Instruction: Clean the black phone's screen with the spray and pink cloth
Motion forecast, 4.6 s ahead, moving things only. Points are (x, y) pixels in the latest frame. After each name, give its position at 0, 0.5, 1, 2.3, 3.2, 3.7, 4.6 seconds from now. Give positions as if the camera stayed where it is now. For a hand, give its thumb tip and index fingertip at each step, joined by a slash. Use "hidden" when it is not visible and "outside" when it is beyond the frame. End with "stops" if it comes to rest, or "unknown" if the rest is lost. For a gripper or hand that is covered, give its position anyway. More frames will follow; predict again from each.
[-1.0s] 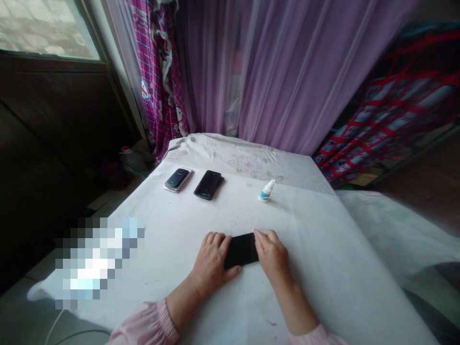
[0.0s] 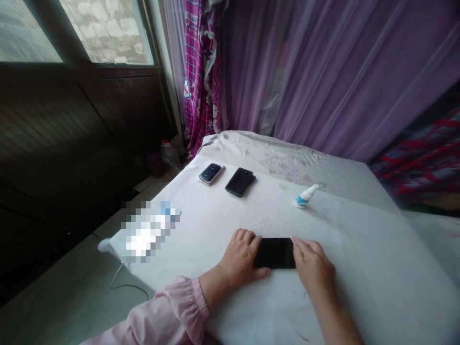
small pink cloth: (295, 241) (288, 241) (282, 239) (289, 240) (283, 241) (300, 254) (303, 258)
left hand: (271, 274)/(265, 242) (269, 272)/(265, 240) (265, 268)/(264, 239) (268, 273)/(267, 240) (267, 268)/(268, 240) (269, 268)/(268, 239) (265, 266)/(267, 238)
right hand: (297, 243)/(291, 237) (294, 247)/(285, 237) (290, 246)/(279, 235) (294, 242)/(286, 239) (290, 246)/(281, 240) (306, 260)/(296, 252) (309, 263)/(299, 255)

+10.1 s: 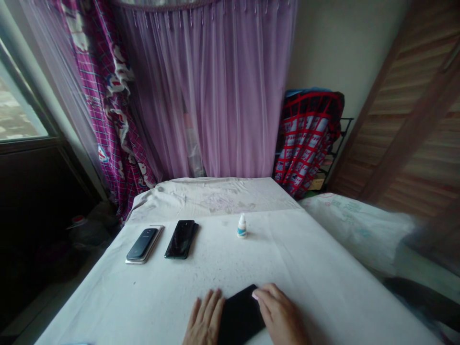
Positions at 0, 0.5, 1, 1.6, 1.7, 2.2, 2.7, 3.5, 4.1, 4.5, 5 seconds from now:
small pink cloth: (255, 295) (262, 309) (253, 286) (251, 283) (252, 289) (252, 289) (260, 305) (252, 292) (258, 299) (261, 299) (256, 285)
left hand: (225, 331)/(225, 297) outside/(227, 297) stops
right hand: (261, 295)/(252, 298) (269, 310)/(257, 308) (259, 287)/(249, 286) (256, 285)/(248, 286) (258, 292)/(249, 291) (258, 290)/(249, 290) (267, 307)/(256, 304) (258, 293)/(250, 292) (265, 302)/(254, 299) (268, 304)/(257, 299) (260, 285)/(251, 284)

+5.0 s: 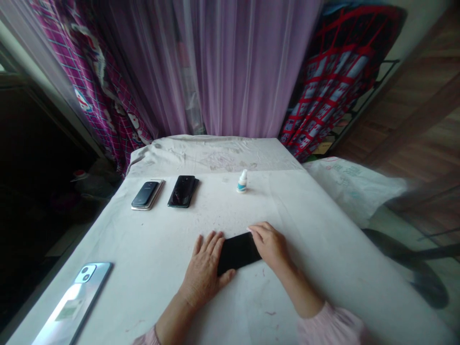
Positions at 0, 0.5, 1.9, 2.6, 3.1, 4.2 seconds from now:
black smartphone: (237, 252) (237, 241) (231, 243) (232, 242) (229, 243) (235, 242)
small pink cloth: (250, 228) (253, 217) (243, 226) (245, 226) (228, 229) (252, 224)
left hand: (233, 269)/(226, 238) (236, 262)/(222, 229) (221, 257)/(215, 231) (224, 257)/(217, 230) stops
right hand: (254, 228)/(246, 227) (255, 218)/(248, 216) (247, 227)/(240, 227) (248, 226)/(242, 228) (232, 228)/(229, 232) (255, 223)/(250, 226)

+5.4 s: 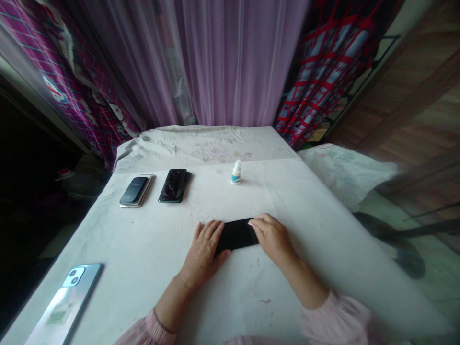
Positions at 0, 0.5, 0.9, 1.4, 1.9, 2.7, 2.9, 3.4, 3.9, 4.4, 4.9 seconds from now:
black smartphone: (236, 235) (237, 235) (229, 228) (224, 234) (223, 236) (224, 236) (224, 236) (224, 235) (229, 237) stops
small pink cloth: (251, 222) (257, 237) (255, 206) (237, 204) (217, 208) (228, 218) (224, 214) (238, 227) (253, 219) (222, 220) (221, 221)
left hand: (227, 248)/(225, 224) (227, 248)/(226, 224) (223, 243)/(215, 223) (226, 261)/(222, 238) (235, 264)/(229, 230) (236, 264)/(229, 231) (236, 264)/(229, 231) (236, 262)/(228, 231) (236, 261)/(233, 237) (225, 251)/(229, 241) (226, 250)/(229, 241)
right hand: (255, 223)/(248, 223) (262, 238)/(251, 235) (259, 209)/(250, 208) (237, 206)/(231, 206) (219, 209)/(214, 209) (228, 217)/(221, 217) (225, 214)/(219, 214) (237, 227)/(230, 228) (247, 219)/(242, 220) (213, 213)/(209, 213) (221, 220)/(216, 222)

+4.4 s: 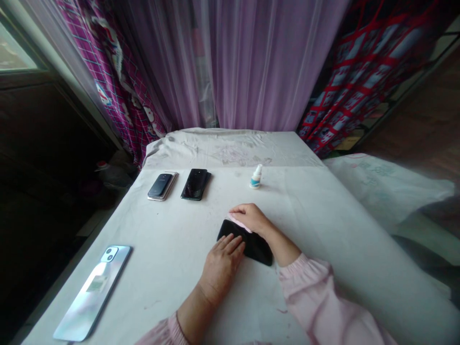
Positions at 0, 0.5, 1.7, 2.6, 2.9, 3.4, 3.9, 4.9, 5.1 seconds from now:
small pink cloth: (239, 222) (239, 223) (236, 222) (271, 235) (254, 228) (287, 241) (279, 228) (263, 222) (261, 218)
left hand: (242, 253)/(246, 244) (243, 252)/(246, 243) (241, 252)/(246, 244) (241, 251)/(246, 243) (241, 251)/(246, 244) (243, 250)/(247, 244) (245, 253)/(242, 229) (249, 258)/(242, 234) (248, 257)/(241, 233)
right hand: (231, 214)/(227, 214) (239, 222)/(234, 223) (238, 221)/(232, 223) (266, 234)/(262, 235) (256, 228)/(248, 229) (285, 239)/(279, 240) (269, 218)/(267, 216) (259, 220)/(255, 220) (257, 217)/(253, 217)

